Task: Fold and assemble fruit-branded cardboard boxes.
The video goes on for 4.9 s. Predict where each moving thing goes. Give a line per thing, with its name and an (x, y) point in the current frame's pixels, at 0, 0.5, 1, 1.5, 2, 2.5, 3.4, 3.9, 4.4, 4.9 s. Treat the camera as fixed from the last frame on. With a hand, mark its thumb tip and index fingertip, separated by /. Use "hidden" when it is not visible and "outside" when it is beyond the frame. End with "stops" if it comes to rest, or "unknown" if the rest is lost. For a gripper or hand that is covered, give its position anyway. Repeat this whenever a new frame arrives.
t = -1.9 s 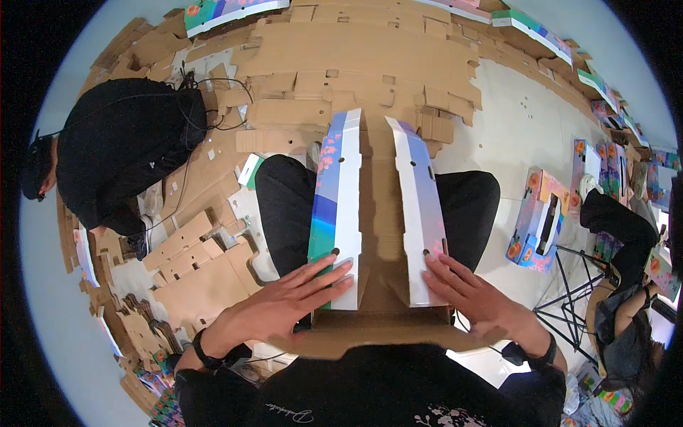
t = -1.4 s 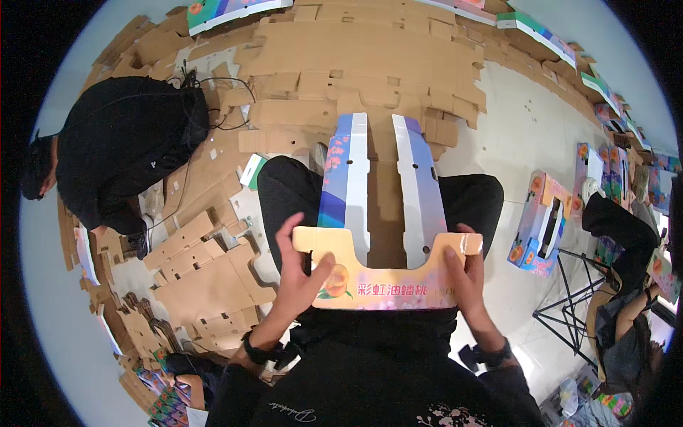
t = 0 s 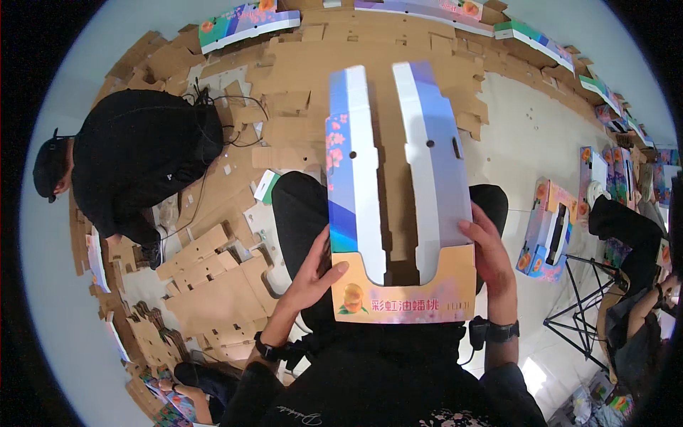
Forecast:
peach-printed cardboard box: (397, 197) (346, 199) (353, 230) (390, 127) (388, 128) (390, 205) (389, 213) (393, 199) (396, 215) (395, 228)
left hand: (346, 263)/(332, 223) (268, 216)/(214, 135) (284, 277)/(274, 212) (209, 166)/(248, 110) (283, 122)/(307, 94) (349, 232)/(361, 227) (341, 295)/(336, 272) (351, 257)/(337, 227) (331, 273)/(325, 253) (338, 290)/(337, 240)
right hand: (463, 222)/(458, 200) (461, 268)/(470, 185) (458, 268)/(448, 197) (375, 287)/(360, 225) (436, 190)/(429, 154) (440, 252)/(425, 226) (433, 301)/(445, 269) (430, 262)/(445, 256) (454, 275)/(465, 279) (457, 289)/(453, 256)

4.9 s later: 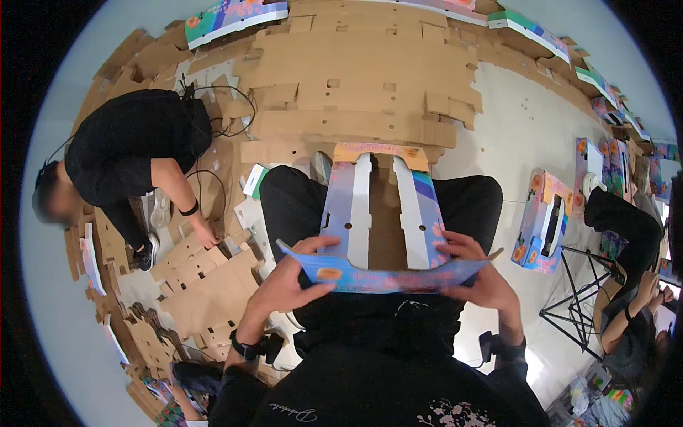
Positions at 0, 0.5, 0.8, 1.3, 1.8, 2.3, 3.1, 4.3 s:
left hand: (329, 287)/(326, 236) (331, 211)/(330, 202) (328, 212)/(332, 207) (325, 216)/(333, 212) (328, 213)/(334, 209) (327, 214)/(336, 209) (328, 210)/(334, 206) (328, 216)/(331, 199)
right hand: (451, 284)/(446, 250) (436, 220)/(442, 213) (442, 222)/(442, 221) (446, 227)/(441, 222) (443, 224)/(439, 218) (445, 228)/(441, 222) (438, 222)/(437, 218) (441, 223)/(438, 219)

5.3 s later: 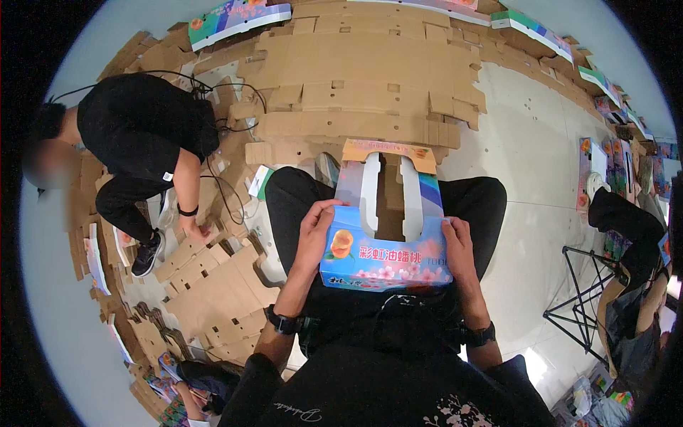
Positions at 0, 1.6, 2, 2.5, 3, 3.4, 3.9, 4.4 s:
peach-printed cardboard box: (388, 216) (395, 189) (251, 148) (278, 151) (259, 146) (479, 161) (525, 255) (551, 225)
left hand: (331, 210)/(342, 206) (251, 238)/(268, 179) (118, 214)/(146, 164) (154, 162)/(184, 138) (163, 180)/(185, 158) (355, 169)/(372, 154) (316, 223)/(318, 217) (334, 224)/(335, 218)
right hand: (445, 224)/(441, 221) (492, 233)/(482, 192) (465, 218)/(467, 189) (450, 249)/(428, 269) (467, 243)/(492, 218) (528, 252)/(521, 233) (534, 299)/(523, 287) (524, 187)/(528, 183)

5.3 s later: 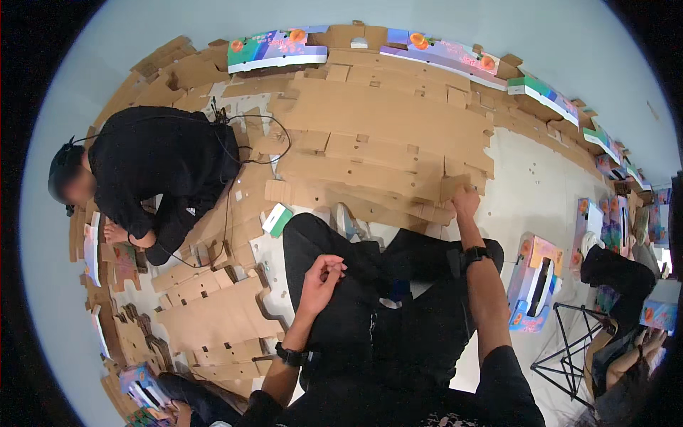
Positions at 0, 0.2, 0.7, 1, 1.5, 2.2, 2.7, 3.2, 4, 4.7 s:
peach-printed cardboard box: (382, 117) (386, 119) (336, 190) (333, 176) (339, 166) (397, 286) (395, 283) (394, 281) (395, 276) (396, 283)
left hand: (339, 267)/(341, 262) (342, 266)/(344, 261) (334, 276)/(317, 251) (297, 226)/(289, 219) (242, 260)/(258, 227) (319, 328)/(308, 309) (327, 338)/(295, 287) (352, 339)/(330, 314) (352, 313)/(339, 277) (344, 330)/(344, 294)
right hand: (454, 182)/(458, 190) (458, 205)/(451, 207) (291, 288)/(284, 296) (301, 341)/(292, 344) (404, 327)/(404, 311) (454, 333)/(451, 327) (457, 336)/(448, 331) (430, 349)/(443, 327) (453, 370)/(457, 359) (487, 330)/(492, 322)

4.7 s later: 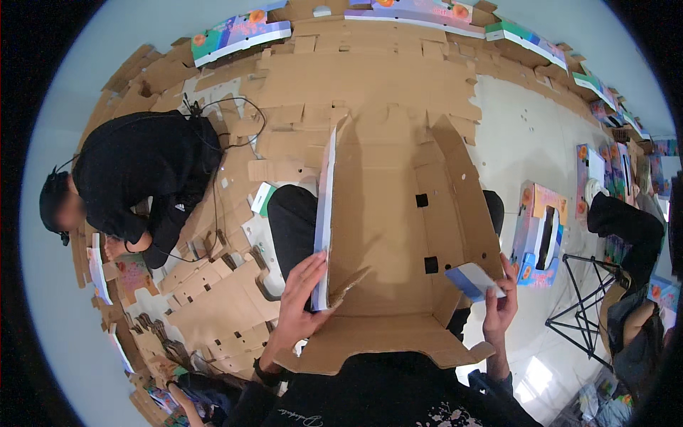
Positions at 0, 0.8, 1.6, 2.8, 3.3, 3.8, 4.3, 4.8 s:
peach-printed cardboard box: (380, 243) (392, 241) (384, 226) (384, 220) (403, 154) (367, 269) (369, 190) (401, 150)
left hand: (337, 302)/(328, 263) (342, 303)/(352, 268) (340, 316)/(359, 277) (332, 243)/(322, 219) (316, 237)/(284, 195) (271, 297)/(251, 221) (211, 234)/(216, 196) (280, 196)/(307, 158)
right hand: (492, 288)/(497, 278) (450, 300)/(485, 246) (435, 316)/(424, 282) (441, 241)/(444, 227) (470, 269)/(502, 214) (480, 335)/(478, 294) (500, 282)/(543, 243) (470, 230)/(497, 176)

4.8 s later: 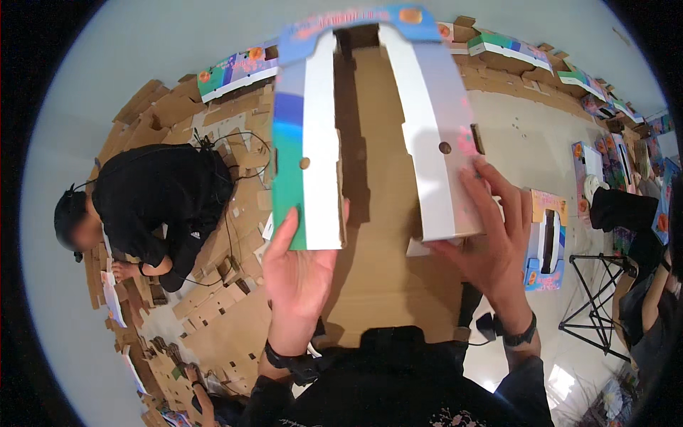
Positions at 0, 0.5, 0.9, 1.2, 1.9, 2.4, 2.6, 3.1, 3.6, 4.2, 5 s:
peach-printed cardboard box: (379, 171) (381, 240) (381, 239) (381, 240) (383, 226) (381, 241) (382, 238) (384, 238) stops
left hand: (282, 215)/(302, 183) (349, 277)/(357, 268) (324, 307)/(302, 286) (344, 319)/(337, 309) (341, 274)/(332, 246) (338, 323)/(344, 281) (348, 282)/(328, 257) (349, 272)/(326, 244) (335, 252)/(333, 237) (337, 253)/(339, 240) (344, 244)/(339, 228)
right hand: (453, 236)/(468, 182) (434, 274)/(434, 251) (446, 309)/(455, 282) (433, 318)/(438, 291) (432, 265)/(441, 263) (442, 314)/(439, 266) (444, 268)/(447, 258) (439, 246)/(433, 240) (449, 245)/(447, 229) (439, 247)/(438, 238) (438, 246)/(441, 229)

